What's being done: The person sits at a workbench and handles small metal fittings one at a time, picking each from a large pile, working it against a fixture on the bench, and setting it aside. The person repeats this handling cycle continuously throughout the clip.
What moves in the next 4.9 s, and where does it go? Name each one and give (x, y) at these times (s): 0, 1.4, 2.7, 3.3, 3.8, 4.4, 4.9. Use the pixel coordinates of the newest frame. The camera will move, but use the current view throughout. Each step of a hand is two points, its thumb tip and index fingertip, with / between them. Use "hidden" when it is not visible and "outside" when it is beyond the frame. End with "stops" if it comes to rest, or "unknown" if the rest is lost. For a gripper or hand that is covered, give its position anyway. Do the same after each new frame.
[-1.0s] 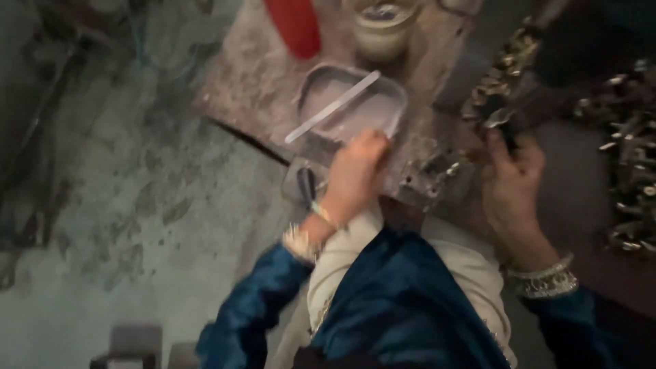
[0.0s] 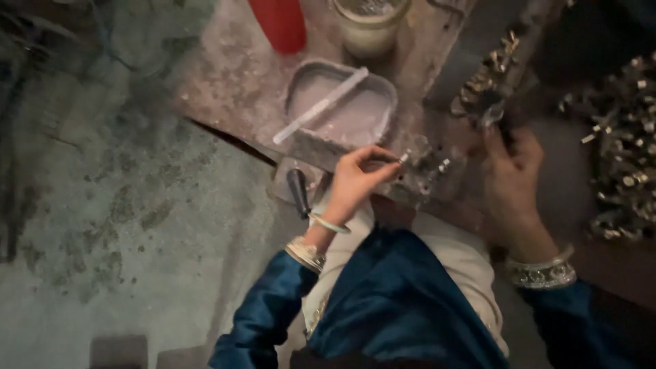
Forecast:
black-handled tool with metal tip: (494, 115) (485, 127) (458, 159) (477, 123) (486, 117) (482, 107) (483, 102)
small metal fitting: (395, 162) (410, 185) (424, 163) hidden hidden hidden hidden
left hand: (394, 166)/(396, 159) (414, 183)/(406, 162) (429, 163)/(429, 144) (441, 151)/(446, 137) (590, 153)/(628, 135) (436, 191)/(447, 177) (485, 169)/(479, 159)
right hand: (497, 127)/(502, 129) (483, 140)/(482, 151) (451, 172)/(462, 154) (476, 133)/(469, 122) (482, 130)/(475, 113) (477, 125)/(469, 115) (473, 121)/(467, 106)

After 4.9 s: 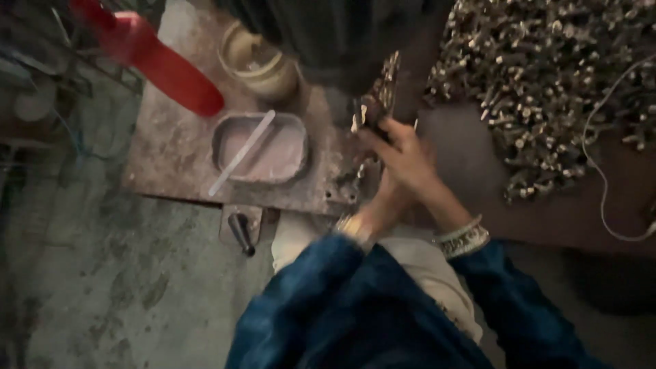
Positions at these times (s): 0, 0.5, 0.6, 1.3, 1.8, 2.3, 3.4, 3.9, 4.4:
black-handled tool with metal tip: (367, 116) (379, 116) (377, 115) (394, 127) (385, 121) (385, 123) (385, 126) (393, 133) (397, 134)
small metal fitting: hidden (390, 222) (350, 214) (305, 165) (330, 193) (354, 189) (344, 184) (326, 142) hidden
left hand: (410, 167)/(405, 158) (381, 223)/(393, 209) (345, 218)/(356, 202) (302, 167)/(304, 162) (330, 197)/(329, 189) (362, 200)/(354, 192) (331, 183)/(320, 160) (319, 162)/(308, 129) (316, 168)/(308, 145)
right hand: (363, 134)/(358, 122) (373, 135)/(366, 130) (380, 133)/(379, 127) (393, 142)/(398, 135) (392, 137)/(395, 139) (385, 137)/(390, 143) (389, 143)/(389, 142) (390, 144)/(384, 131) (396, 157)/(391, 137)

